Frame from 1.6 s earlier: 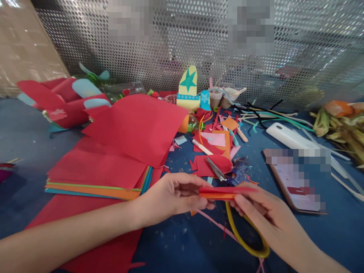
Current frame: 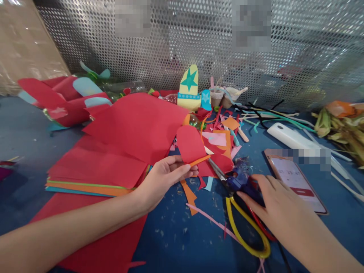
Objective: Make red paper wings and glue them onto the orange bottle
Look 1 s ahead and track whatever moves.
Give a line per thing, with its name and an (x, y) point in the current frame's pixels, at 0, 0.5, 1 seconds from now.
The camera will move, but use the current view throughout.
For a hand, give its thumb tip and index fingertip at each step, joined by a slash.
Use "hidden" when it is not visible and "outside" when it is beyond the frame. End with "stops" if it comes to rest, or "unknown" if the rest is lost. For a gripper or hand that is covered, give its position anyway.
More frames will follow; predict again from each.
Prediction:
blue hot glue gun: (245, 184) (271, 194) (260, 207)
right hand: (242, 192)/(251, 183) (267, 217)/(245, 203) (245, 209)/(228, 206)

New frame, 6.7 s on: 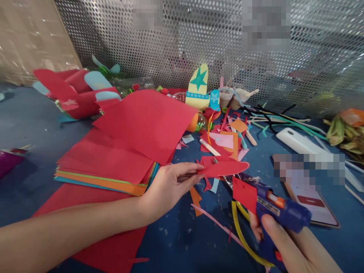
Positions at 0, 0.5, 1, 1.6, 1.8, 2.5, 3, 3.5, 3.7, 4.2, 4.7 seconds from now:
red paper wing: (224, 168) (224, 167) (224, 168) (215, 152) (226, 162) (244, 209) (235, 203) (228, 215) (230, 232) (229, 244) (229, 198)
orange paper strip: hidden hidden hidden (216, 174) (225, 187) (231, 213) (236, 219) hidden hidden hidden hidden
blue hot glue gun: (274, 212) (280, 207) (285, 201) (252, 186) stops
left hand: (199, 178)/(204, 171) (199, 177)/(204, 171) (199, 174)/(202, 170) (205, 175)/(203, 174) (214, 188)/(214, 187) (215, 215)/(215, 221) (218, 215)/(220, 220) (213, 215)/(215, 219) (213, 218)/(217, 218) (214, 231)/(212, 225) (222, 203)/(218, 203)

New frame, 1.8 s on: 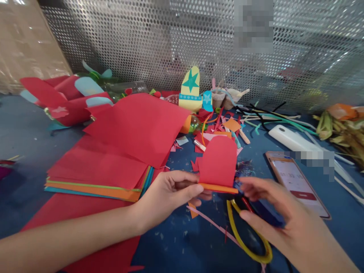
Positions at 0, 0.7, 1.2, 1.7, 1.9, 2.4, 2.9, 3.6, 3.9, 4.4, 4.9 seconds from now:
red paper wing: (218, 162) (238, 208) (229, 203) (222, 215) (225, 232) (224, 244) (223, 198) (224, 182) (223, 184) (216, 175) (219, 175)
orange paper strip: (218, 188) (225, 213) (230, 219) hidden hidden hidden hidden hidden hidden hidden hidden
left hand: (207, 190)/(207, 188) (210, 217)/(210, 222) (212, 216)/(215, 221) (208, 216)/(210, 220) (208, 219)/(212, 219) (209, 232)/(207, 227) (215, 204)/(212, 204) (213, 204)/(205, 198) (212, 201)/(202, 199) (212, 190)/(198, 190) (207, 187)/(207, 192)
right hand: (242, 208)/(244, 184) (235, 216)/(231, 214) (230, 220)/(227, 220) (228, 219)/(229, 224) (228, 223)/(231, 223) (224, 232)/(231, 231) (231, 210)/(227, 210) (233, 203)/(235, 210) (230, 205)/(231, 207) (233, 208)/(235, 205) (233, 207)/(227, 203)

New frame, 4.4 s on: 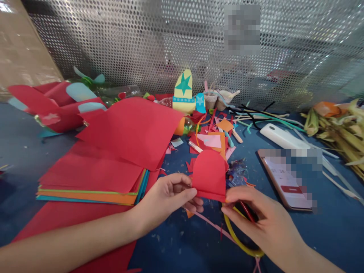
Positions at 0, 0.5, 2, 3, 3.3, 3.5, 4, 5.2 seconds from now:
red paper wing: (209, 175) (212, 175) (208, 178) (213, 178) (212, 185) (213, 191) (215, 200) (204, 182)
left hand: (205, 190)/(192, 190) (200, 187)/(201, 192) (205, 198)/(204, 199) (202, 203)/(203, 199) (199, 200)/(198, 204) (199, 200)/(199, 205) (196, 202)/(197, 206) (191, 190)/(193, 189)
right hand: (226, 206)/(228, 203) (226, 205)/(220, 201) (227, 202)/(223, 204) (228, 203)/(227, 207) (227, 204)/(225, 205) (227, 207)/(225, 209) (228, 206)/(228, 209) (224, 202)/(235, 203)

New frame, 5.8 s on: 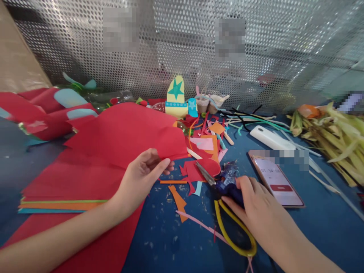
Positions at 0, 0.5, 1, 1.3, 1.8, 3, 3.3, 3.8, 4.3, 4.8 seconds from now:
red paper wing: (204, 169) (204, 169) (204, 169) (204, 169) (209, 163) (213, 203) (214, 208) (214, 196) (215, 204) (215, 204)
orange paper strip: (173, 182) (173, 182) (173, 182) (173, 182) (173, 182) (186, 207) (186, 202) (186, 203) (196, 223) (195, 212)
blue hot glue gun: (230, 189) (228, 179) (229, 184) (226, 179) stops
left hand: (171, 160)/(167, 161) (166, 155)/(163, 158) (165, 159)/(161, 153) (174, 174)/(173, 172) (175, 177)/(177, 180) (194, 206)/(187, 195) (193, 201)/(187, 190) (193, 206)/(187, 190) (205, 230)/(193, 215) (204, 227)/(199, 207)
right hand: (226, 195)/(237, 193) (230, 183)/(236, 180) (226, 188)/(227, 176) (217, 192)/(209, 174) (229, 182)/(222, 166) (226, 193)/(226, 191) (229, 195)/(230, 198) (222, 222)/(214, 203) (210, 229)/(204, 221) (212, 220)/(202, 214)

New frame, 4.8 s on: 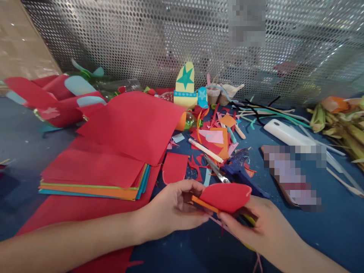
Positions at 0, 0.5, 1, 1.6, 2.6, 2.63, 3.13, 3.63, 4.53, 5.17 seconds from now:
red paper wing: (225, 197) (214, 181) (214, 175) (216, 173) (201, 162) (199, 159) (194, 154) (193, 154) (188, 146) (187, 145)
orange paper strip: (205, 204) (212, 201) (210, 196) (212, 195) (208, 181) (206, 178) (202, 171) (203, 170) (203, 165) (203, 165)
scissors with yellow and red handles: (242, 216) (242, 216) (242, 216) (242, 216) (242, 216) (242, 216) (242, 216) (240, 196) (245, 198) hidden
left hand: (213, 219)/(208, 199) (209, 201)/(206, 199) (206, 202)/(203, 193) (206, 195)/(203, 189) (201, 184)/(197, 184) (200, 182)/(195, 182) (196, 173)/(190, 173) (197, 174)/(191, 174) (193, 169)/(186, 169) (190, 169)/(183, 170)
right hand: (221, 213)/(210, 206) (223, 208)/(225, 193) (225, 201)/(222, 202) (227, 201)/(227, 201) (244, 185)/(244, 181) (248, 181)/(248, 179) (235, 199)/(240, 197) (244, 199)/(243, 203) (240, 209)/(223, 201) unknown

